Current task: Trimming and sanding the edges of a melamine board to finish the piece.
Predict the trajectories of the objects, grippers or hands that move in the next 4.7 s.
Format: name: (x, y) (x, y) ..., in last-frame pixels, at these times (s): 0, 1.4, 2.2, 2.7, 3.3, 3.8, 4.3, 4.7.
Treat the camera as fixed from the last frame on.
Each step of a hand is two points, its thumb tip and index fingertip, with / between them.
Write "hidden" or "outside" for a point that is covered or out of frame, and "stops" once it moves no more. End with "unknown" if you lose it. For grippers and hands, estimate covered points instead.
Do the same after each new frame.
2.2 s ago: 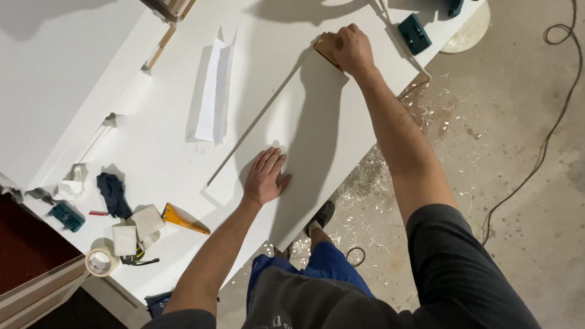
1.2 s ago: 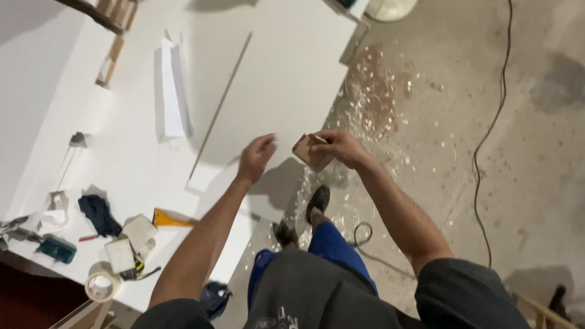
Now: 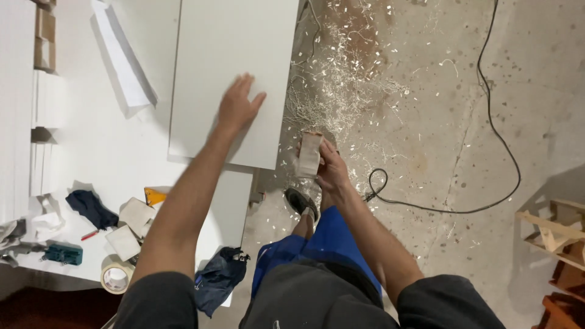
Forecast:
brown sanding block: (310, 154) (281, 157) (286, 88) (297, 33) (288, 72) (297, 24) outside outside
left hand: (264, 95)/(251, 78) (266, 85)/(253, 60) (267, 85)/(256, 61) (270, 91)/(260, 67) (268, 90)/(259, 65) (270, 92)/(267, 69) stops
right hand: (318, 138)/(314, 130) (277, 170)/(275, 161) (284, 93)/(284, 87) (293, 43)/(294, 29) (286, 80)/(284, 68) (292, 46)/(296, 31) outside outside

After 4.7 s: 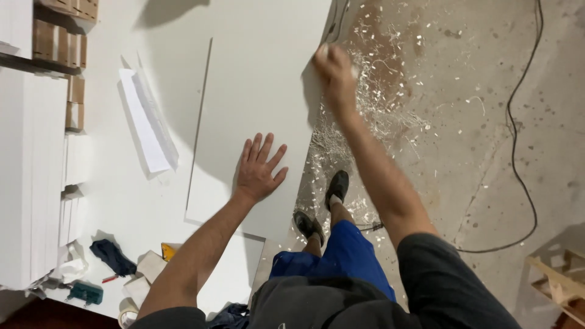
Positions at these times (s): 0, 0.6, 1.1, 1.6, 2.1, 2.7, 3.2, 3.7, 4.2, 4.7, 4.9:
brown sanding block: (324, 55) (298, 157) (278, 239) (290, 184) (326, 31) outside stops
left hand: (287, 166)/(287, 145) (275, 162)/(274, 145) (275, 160)/(273, 142) (275, 160)/(273, 142) (279, 165)/(275, 145) (274, 163)/(274, 144) stops
right hand: (319, 72)/(317, 59) (296, 162)/(300, 158) (272, 245)/(270, 240) (285, 195)/(280, 189) (319, 38)/(320, 26) (275, 137)/(264, 110) (289, 147)/(283, 117) (292, 300)/(273, 296) (286, 228)/(284, 226) (296, 177)/(297, 176) (305, 141)/(306, 145)

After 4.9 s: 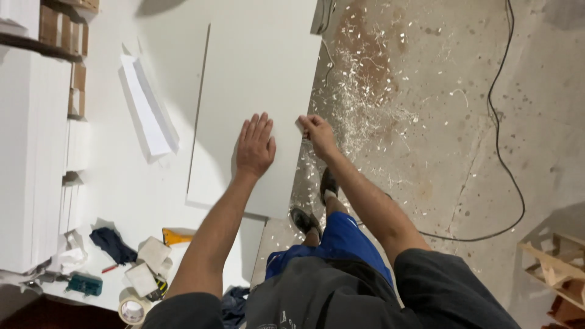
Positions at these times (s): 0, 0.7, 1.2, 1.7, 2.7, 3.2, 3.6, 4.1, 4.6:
white melamine board: (254, 121) (254, 121) (254, 121) (254, 121) (271, 140) (246, 80) (275, 190) (273, 137) (267, 142)
left hand: (273, 137)/(272, 119) (274, 139)/(272, 121) (272, 138)/(271, 122) (345, 227)/(346, 202) (237, 173)/(220, 167) (209, 182)/(224, 170) (188, 160)/(227, 135) (222, 161)/(201, 130) (236, 134)/(209, 122)
right hand: (302, 117)/(303, 122) (304, 56)/(308, 67) (274, 169)/(286, 173) (324, 207)/(301, 211) (303, 146)/(314, 145) (333, 143)/(356, 136) (431, 135)/(405, 115) (325, 149)/(325, 147) (303, 138)/(304, 144)

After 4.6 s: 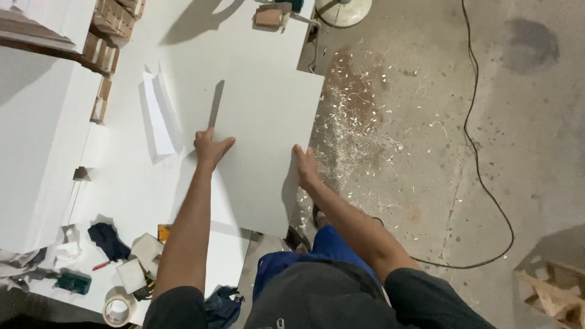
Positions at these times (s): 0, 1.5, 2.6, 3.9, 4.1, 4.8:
white melamine board: (263, 151) (252, 140) (250, 134) stops
teal edge trimmer: (291, 4) (291, 4) (291, 4) (291, 4) (291, 4) (314, 1)
left hand: (236, 140)/(213, 130) (232, 127)/(207, 118) (229, 124)/(205, 114) (220, 116)/(205, 118) (233, 116)/(210, 110) (234, 119)/(211, 110)
right hand: (295, 144)/(296, 151) (285, 133)/(286, 142) (295, 141)/(297, 146) (323, 41)/(326, 49) (308, 40)/(309, 45) outside

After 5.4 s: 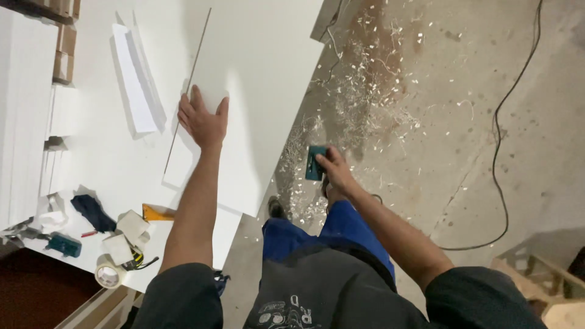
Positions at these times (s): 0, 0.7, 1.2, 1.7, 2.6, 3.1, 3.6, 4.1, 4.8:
brown sanding block: hidden hidden hidden hidden outside outside (320, 140) (279, 206) (268, 220)
teal edge trimmer: (316, 163) (263, 228) (265, 219) (296, 131) (276, 5) stops
left hand: (227, 100)/(195, 88) (253, 121)/(231, 97) (254, 122)/(232, 96) (256, 132)/(244, 105) (257, 128)/(246, 105) (254, 126)/(245, 105) (250, 124)/(242, 108) (272, 208)/(272, 199) (270, 232)/(266, 226)
right hand: (316, 158)/(317, 150) (266, 222)/(269, 212) (266, 212)/(273, 203) (294, 122)/(300, 120) outside outside (327, 135)/(316, 119) (263, 229)/(278, 215) (263, 233)/(262, 222)

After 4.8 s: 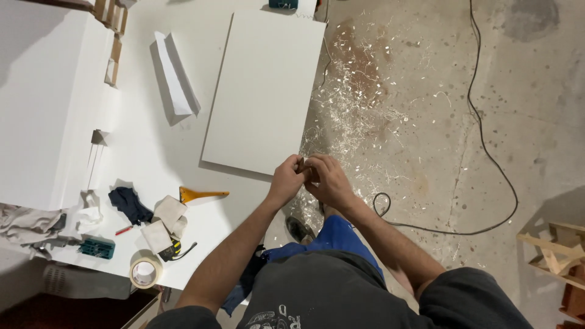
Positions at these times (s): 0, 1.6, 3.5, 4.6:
brown sanding block: (306, 169) (305, 168) (315, 78) (318, 58)
left hand: (314, 168)/(308, 168) (283, 102)/(269, 82) (288, 108)/(280, 83) (291, 109)/(284, 83)
right hand: (305, 181)/(305, 162) (301, 176)/(305, 162) (305, 94)/(313, 81) (310, 64)/(315, 51)

